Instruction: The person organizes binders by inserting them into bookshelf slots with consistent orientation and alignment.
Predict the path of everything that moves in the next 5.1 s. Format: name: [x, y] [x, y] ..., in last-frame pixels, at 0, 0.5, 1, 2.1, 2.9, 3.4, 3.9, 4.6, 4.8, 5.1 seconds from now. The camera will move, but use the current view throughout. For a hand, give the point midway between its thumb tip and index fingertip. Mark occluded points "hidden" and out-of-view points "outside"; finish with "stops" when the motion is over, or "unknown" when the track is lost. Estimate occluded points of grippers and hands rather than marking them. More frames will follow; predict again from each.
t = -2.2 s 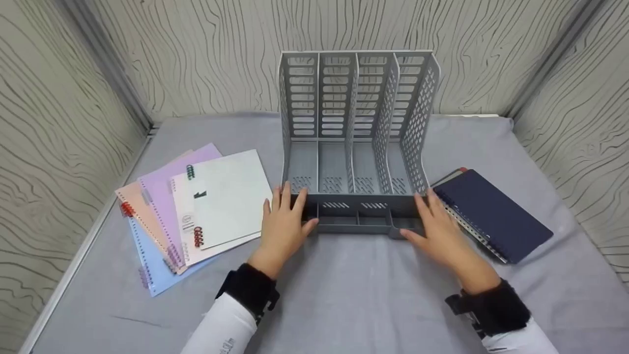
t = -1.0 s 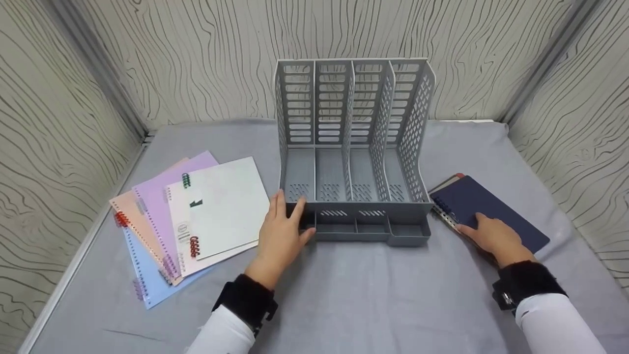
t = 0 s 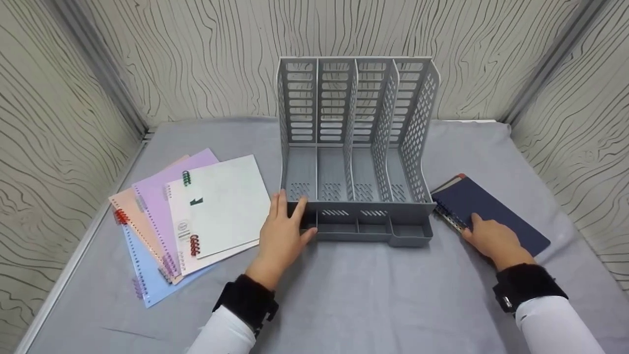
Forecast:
navy blue ring binder notebook: [490, 215] [496, 215] [505, 165] [331, 119] [293, 118] [286, 139] stops
right hand: [476, 232] [487, 226] [515, 185] [347, 152] [307, 142] [299, 149] [293, 158] [295, 167] [308, 175] [343, 181]

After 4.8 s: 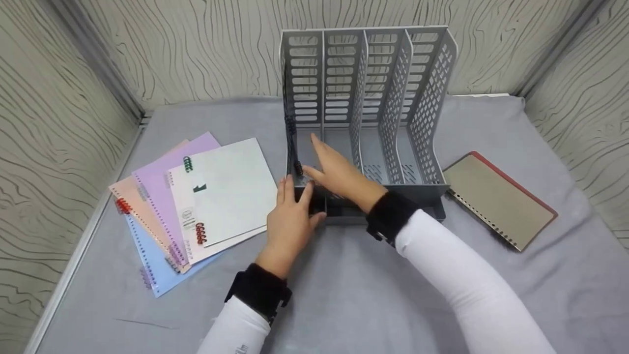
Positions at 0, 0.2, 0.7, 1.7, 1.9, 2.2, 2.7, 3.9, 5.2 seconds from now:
olive gray ring binder notebook: [498, 201] [498, 201] [498, 201] [503, 194] [502, 194] [504, 194] [509, 190] [529, 167] [527, 162]
right hand: [317, 159] [353, 163] [477, 176] [489, 212] [491, 212] [492, 211] [497, 209] [543, 188] [539, 179]

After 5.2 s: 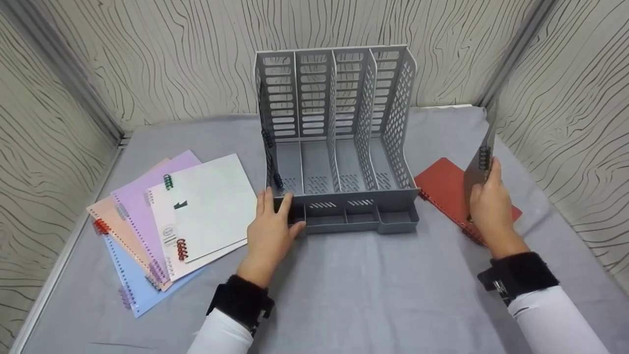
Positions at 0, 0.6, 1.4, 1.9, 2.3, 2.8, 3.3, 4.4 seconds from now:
olive gray ring binder notebook: [481, 162] [464, 151] [407, 135] [383, 131] [364, 130] [346, 132] [323, 134] [295, 123]
right hand: [497, 179] [480, 169] [430, 159] [406, 159] [388, 159] [370, 159] [346, 160] [315, 149]

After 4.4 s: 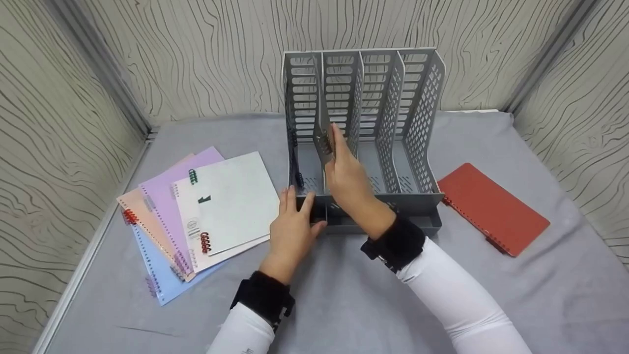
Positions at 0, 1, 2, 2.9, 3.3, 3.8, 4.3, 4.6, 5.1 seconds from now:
olive gray ring binder notebook: [322, 123] [298, 119] [296, 127] [296, 130] [298, 131] [302, 137] stops
right hand: [340, 149] [316, 147] [313, 147] [307, 154] [313, 159] [336, 174] [400, 175] [449, 177] [476, 215]

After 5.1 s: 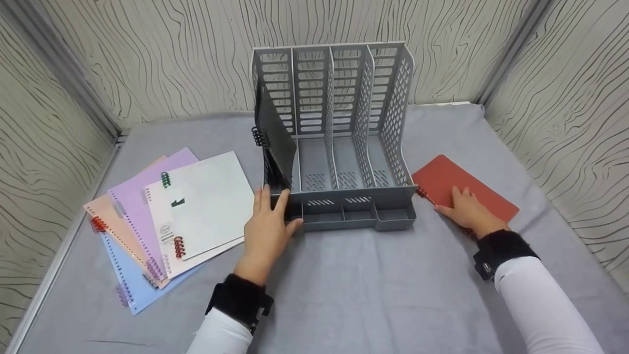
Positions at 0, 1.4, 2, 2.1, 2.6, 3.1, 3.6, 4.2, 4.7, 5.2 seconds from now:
red ring binder notebook: [465, 196] [476, 160] [468, 150] [462, 148] [441, 139] [427, 129] [369, 123] [295, 122] [282, 118] [276, 118]
right hand: [450, 205] [487, 179] [486, 154] [483, 152] [467, 148] [454, 143] [398, 138] [321, 132] [302, 124] [294, 130]

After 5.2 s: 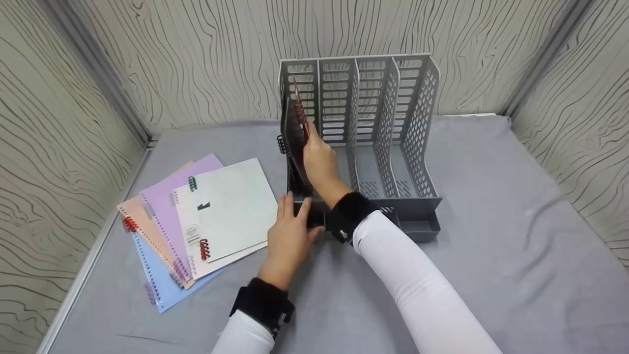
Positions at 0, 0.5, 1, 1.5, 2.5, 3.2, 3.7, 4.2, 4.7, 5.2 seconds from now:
red ring binder notebook: [302, 128] [297, 136] [297, 136] [297, 137] [301, 146] stops
left hand: [325, 220] [325, 220] [325, 220] [325, 220] [323, 221] [322, 221] [323, 220] [321, 216] [244, 214] [220, 237]
right hand: [318, 139] [316, 147] [314, 153] [310, 158] [360, 212] [400, 225] [407, 226] stops

